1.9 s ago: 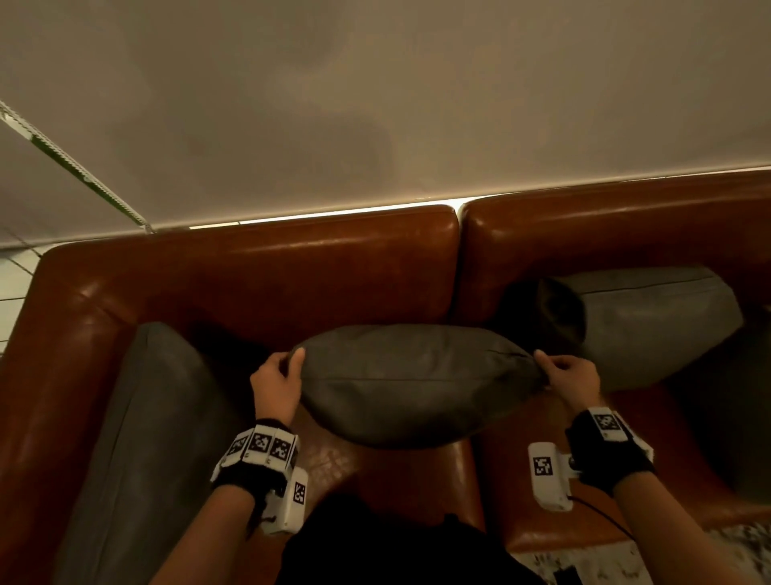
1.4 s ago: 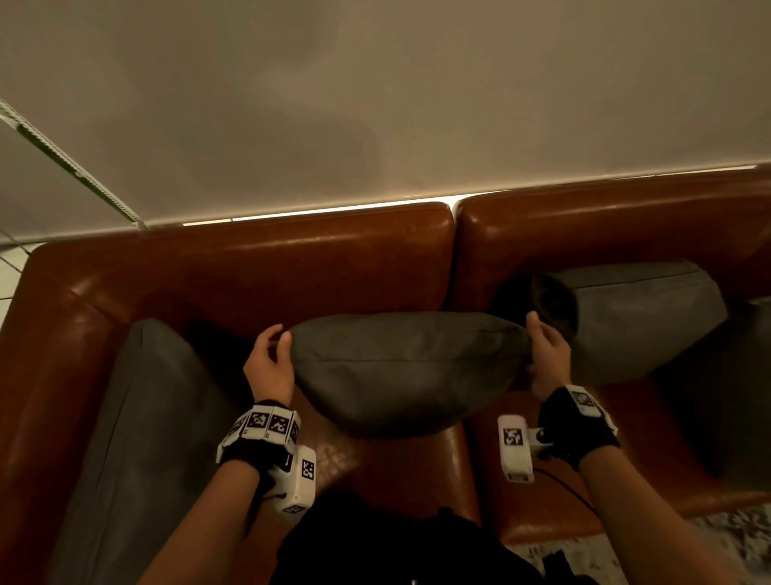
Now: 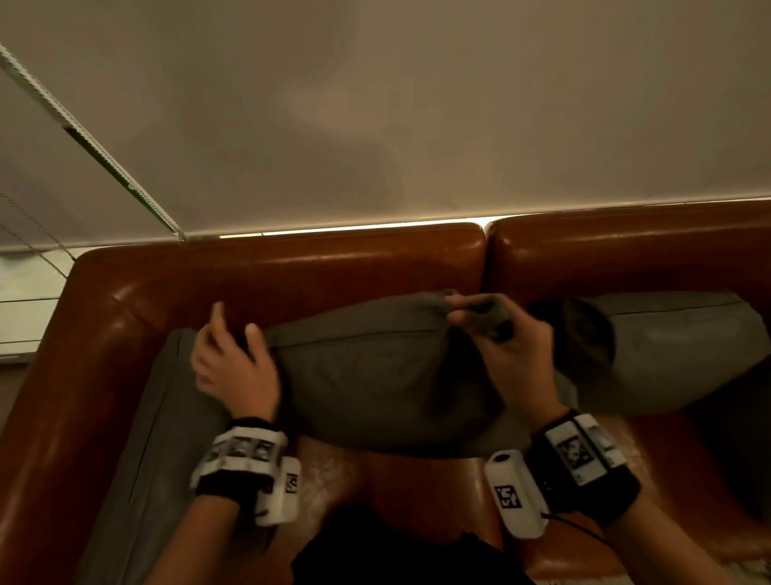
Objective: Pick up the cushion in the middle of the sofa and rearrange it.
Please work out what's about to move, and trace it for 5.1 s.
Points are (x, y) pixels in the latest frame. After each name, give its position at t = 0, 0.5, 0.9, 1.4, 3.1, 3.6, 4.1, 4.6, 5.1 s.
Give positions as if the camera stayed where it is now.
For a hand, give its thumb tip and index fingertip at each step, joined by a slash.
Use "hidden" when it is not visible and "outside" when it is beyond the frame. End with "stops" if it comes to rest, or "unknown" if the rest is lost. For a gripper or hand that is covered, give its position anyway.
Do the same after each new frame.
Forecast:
gray cushion: (388, 374) (369, 393) (450, 372) (454, 383) (404, 396) (413, 368) (374, 345) (378, 336) (365, 351)
left hand: (253, 326)/(227, 311) (433, 332)/(420, 356) (382, 348)/(377, 340) (370, 388)/(366, 390) (322, 353)/(322, 367) (298, 370)/(291, 373) (347, 405)/(339, 354) (364, 317)/(357, 265) (351, 338)/(347, 328)
right hand: (453, 317)/(455, 302) (446, 369)/(463, 337) (506, 347)/(529, 329) (533, 350)/(527, 358) (482, 363)/(485, 369) (333, 295)/(349, 302) (408, 434)/(375, 406) (413, 372)/(371, 357) (386, 322)/(394, 310)

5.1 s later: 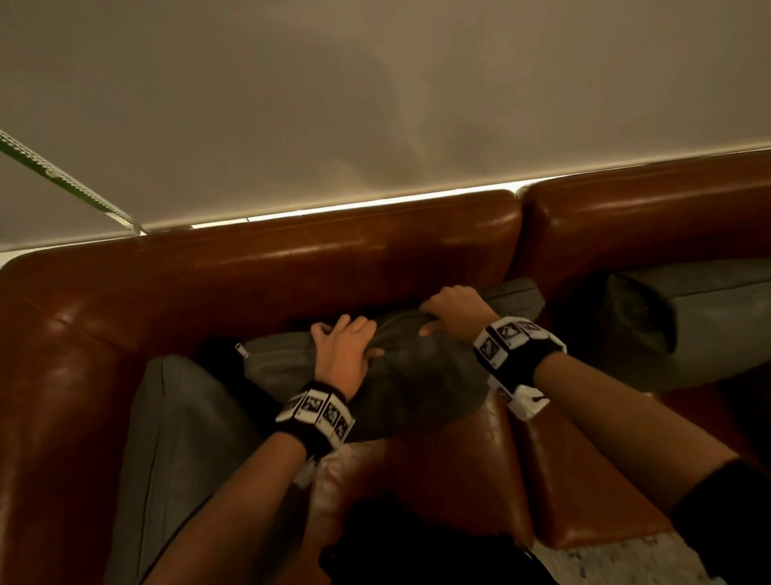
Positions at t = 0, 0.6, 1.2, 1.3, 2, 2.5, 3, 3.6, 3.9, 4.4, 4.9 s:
gray cushion: (398, 365) (402, 364) (410, 366) (408, 367) (407, 367) (419, 367) (408, 366) (406, 377) (412, 371) (404, 364) (400, 364)
left hand: (379, 351)/(372, 337) (263, 357)/(252, 371) (268, 344)/(260, 363) (277, 334)/(274, 358) (265, 339)/(265, 354) (298, 338)/(293, 350) (264, 351)/(262, 354) (259, 364)/(263, 372) (265, 336)/(268, 354) (332, 313)/(327, 301) (274, 347)/(260, 324)
right hand: (420, 329)/(426, 310) (534, 293)/(532, 321) (544, 288)/(537, 316) (517, 286)/(517, 306) (515, 286)/(530, 287) (388, 351)/(384, 337) (553, 306)/(545, 328) (541, 315)/(536, 334) (522, 304)/(524, 326) (523, 318)/(532, 335) (519, 323)/(530, 339)

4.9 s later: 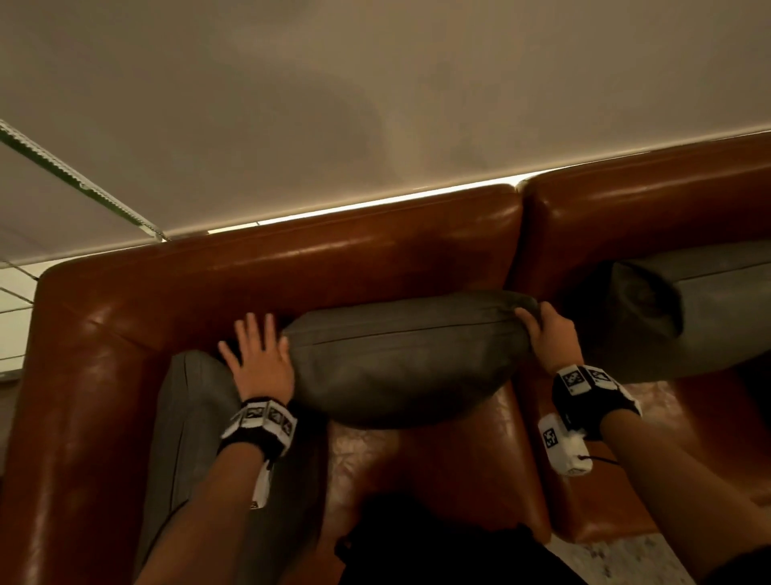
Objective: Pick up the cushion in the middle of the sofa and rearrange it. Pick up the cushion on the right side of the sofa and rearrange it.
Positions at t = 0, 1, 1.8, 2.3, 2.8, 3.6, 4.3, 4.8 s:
gray cushion: (684, 310) (684, 310) (684, 310) (684, 310) (684, 310) (663, 370) (672, 372) outside
left hand: (285, 341)/(271, 320) (265, 347)/(255, 365) (262, 349)/(250, 351) unknown
right hand: (519, 310)/(531, 325) (535, 283)/(537, 296) (541, 306)/(549, 316) (662, 525)/(662, 515) outside outside outside outside

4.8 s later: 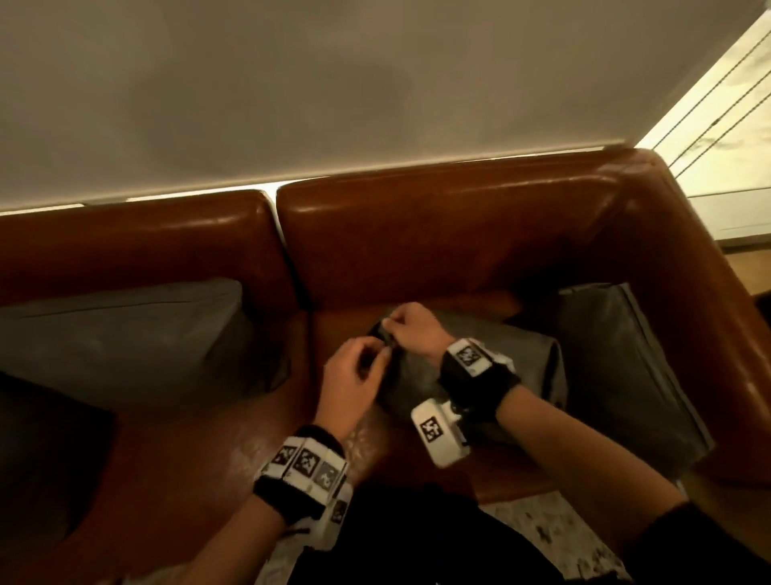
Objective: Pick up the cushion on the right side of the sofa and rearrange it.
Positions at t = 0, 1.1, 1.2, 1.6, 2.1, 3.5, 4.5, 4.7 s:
gray cushion: (472, 372) (442, 359) (433, 360) (420, 375) (416, 370) (394, 357) (429, 364) (434, 365)
left hand: (383, 349)/(378, 348) (364, 326)/(329, 313) (355, 323)/(319, 314) (320, 337)/(303, 341) (330, 330)/(320, 340) (262, 329)/(265, 346) (339, 350)/(342, 336) (330, 342)/(330, 338)
right hand: (387, 322)/(389, 338) (570, 365)/(552, 357) (558, 358)/(541, 358) (529, 366)/(528, 369) (501, 341)/(507, 355) (492, 316)/(477, 296) (492, 386)/(495, 373) (507, 383)/(505, 372)

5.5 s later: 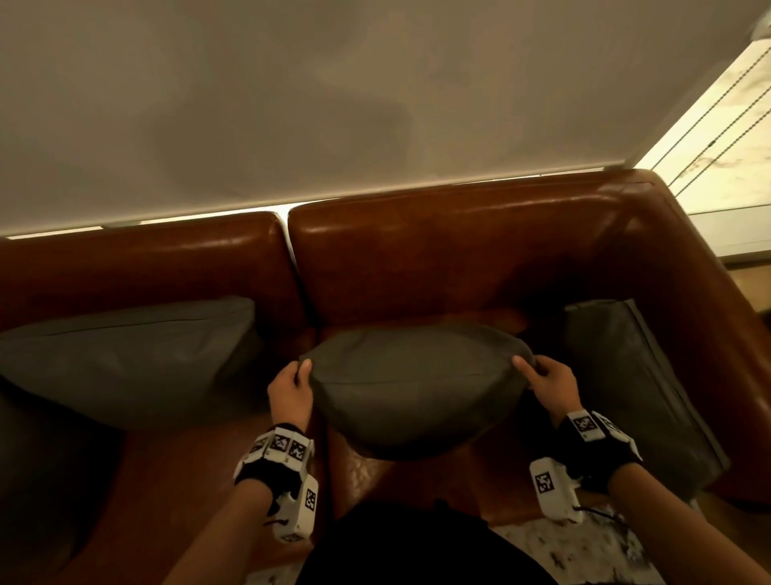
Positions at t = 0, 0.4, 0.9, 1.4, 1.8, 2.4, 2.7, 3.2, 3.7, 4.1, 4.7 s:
gray cushion: (417, 387) (407, 378) (398, 384) (390, 382) (417, 360) (431, 307) (429, 292) (432, 295) (437, 321) (436, 348) (429, 331)
left hand: (303, 362)/(304, 371) (282, 358)/(284, 370) (294, 366)/(293, 378) (273, 364)/(273, 373) (292, 381)/(279, 379) (398, 362)/(405, 316) (409, 329)/(409, 290) (420, 292)/(423, 236) (411, 329)/(428, 301) (352, 330)/(332, 316) (301, 316)/(312, 333)
right hand: (514, 356)/(516, 365) (515, 347)/(524, 351) (484, 359)/(500, 353) (503, 357)/(514, 364) (394, 280)/(415, 281) (466, 360)/(426, 335) (466, 323)/(427, 312) (455, 355)/(432, 354) (461, 320)/(450, 295) (460, 344)/(457, 319) (545, 302)/(543, 319)

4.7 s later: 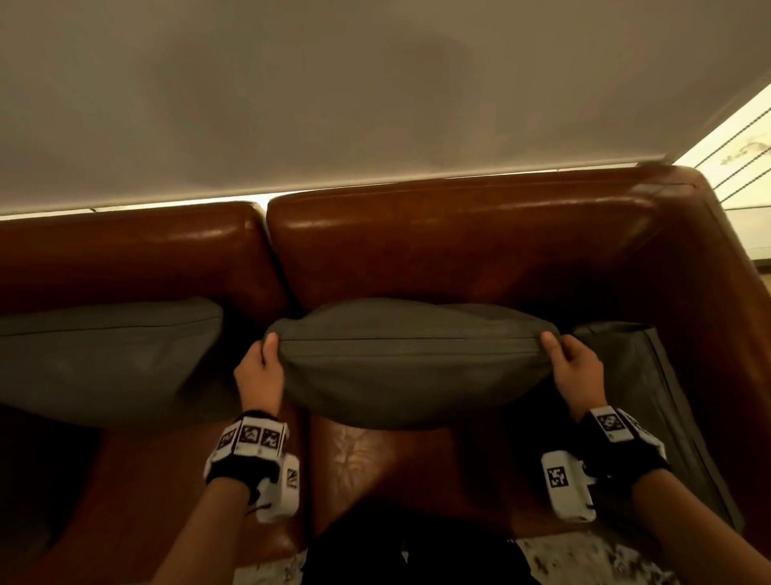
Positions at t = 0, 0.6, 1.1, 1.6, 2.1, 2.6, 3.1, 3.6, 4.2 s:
gray cushion: (410, 361) (410, 364) (416, 354) (422, 339) (428, 324) (424, 327) (433, 325) (442, 324) (428, 324)
left hand: (265, 337)/(277, 355) (341, 332)/(333, 336) (282, 316)/(288, 332) (314, 303)/(313, 313) (323, 282)/(323, 293) (324, 288)/(322, 299) (325, 281)/(325, 297) (334, 289)/(331, 314) (311, 284)/(309, 299)
right hand: (548, 335)/(544, 353) (473, 332)/(481, 342) (538, 301)/(539, 328) (518, 290)/(520, 306) (535, 270)/(530, 291) (499, 267)/(509, 279) (537, 279)/(541, 306) (405, 294)/(408, 275) (552, 288)/(552, 312)

